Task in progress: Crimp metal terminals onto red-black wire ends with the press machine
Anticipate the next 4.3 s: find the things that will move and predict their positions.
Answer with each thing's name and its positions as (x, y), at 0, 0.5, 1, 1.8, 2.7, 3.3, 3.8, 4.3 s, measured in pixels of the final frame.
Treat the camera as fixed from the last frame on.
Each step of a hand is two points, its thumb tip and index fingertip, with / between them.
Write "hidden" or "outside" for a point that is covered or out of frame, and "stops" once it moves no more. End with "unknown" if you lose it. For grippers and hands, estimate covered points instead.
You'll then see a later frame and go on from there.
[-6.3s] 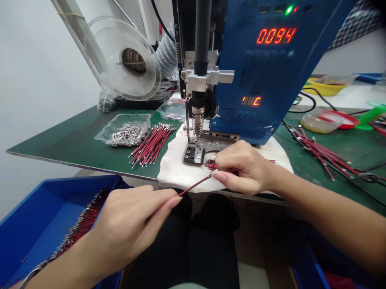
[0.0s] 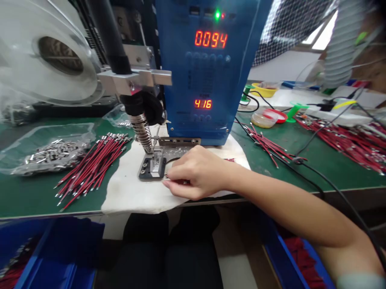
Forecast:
right hand: (167, 184)/(185, 186) (167, 183)/(187, 185) (167, 178)/(188, 180) (169, 171)/(182, 174) (174, 167)/(174, 164) stops

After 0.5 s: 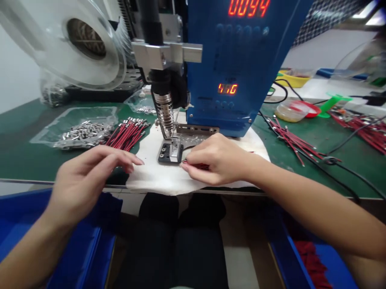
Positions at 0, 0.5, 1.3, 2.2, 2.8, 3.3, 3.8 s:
right hand: (186, 167)/(206, 171) (186, 162)/(207, 167) (188, 157)/(200, 161) (191, 154)/(190, 152) stops

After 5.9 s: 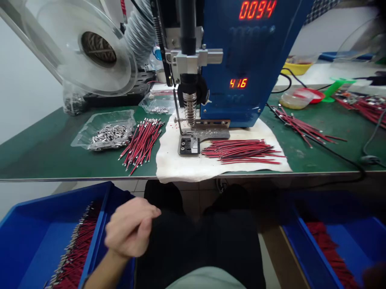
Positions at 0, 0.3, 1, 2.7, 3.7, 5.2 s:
small metal terminal: hidden hidden hidden (134, 119) (181, 136) hidden
left hand: (152, 214)/(154, 217) (93, 90)/(125, 104) unknown

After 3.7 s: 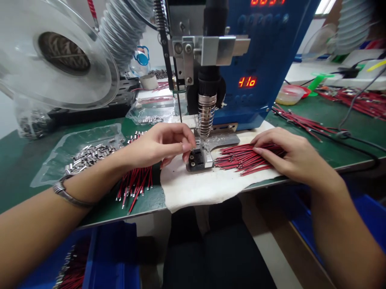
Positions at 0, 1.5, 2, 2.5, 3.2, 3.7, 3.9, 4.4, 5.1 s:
red-black wire: hidden hidden hidden (231, 148) (222, 143) (220, 145) stops
left hand: (194, 149)/(193, 149) (183, 160)/(199, 164) (185, 145)/(195, 141) (192, 151)/(195, 144) (195, 152)/(194, 149) (195, 152)/(196, 149) stops
right hand: (257, 151)/(255, 150) (288, 231)/(296, 229) (278, 199)/(269, 194) (229, 135)/(231, 127) (222, 145)/(220, 151) (216, 145)/(222, 153) (214, 143)/(217, 151) (211, 146)/(214, 150) (210, 146)/(215, 150)

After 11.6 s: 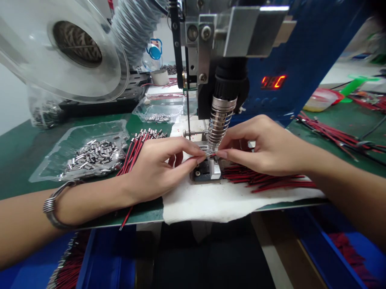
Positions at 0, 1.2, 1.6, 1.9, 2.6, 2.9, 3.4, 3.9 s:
red-black wire: (228, 154) (227, 155) (228, 154) (227, 154) (228, 154) (228, 154) (228, 155) (244, 160)
small metal terminal: (209, 156) (208, 157) (208, 157) (208, 157) (208, 157) (209, 156) (209, 157) (210, 165)
left hand: (200, 159)/(202, 159) (201, 160)/(204, 160) (200, 159)/(202, 159) (199, 159)/(202, 158) (201, 160)/(203, 160) (201, 159)/(203, 159) (200, 160)/(202, 159) (202, 170)/(206, 172)
right hand: (220, 155)/(220, 160) (222, 155)/(219, 160) (223, 155)/(219, 160) (222, 155)/(218, 160) (220, 155)/(218, 161) (220, 156)/(217, 161) (222, 156)/(221, 162) (228, 167)/(228, 172)

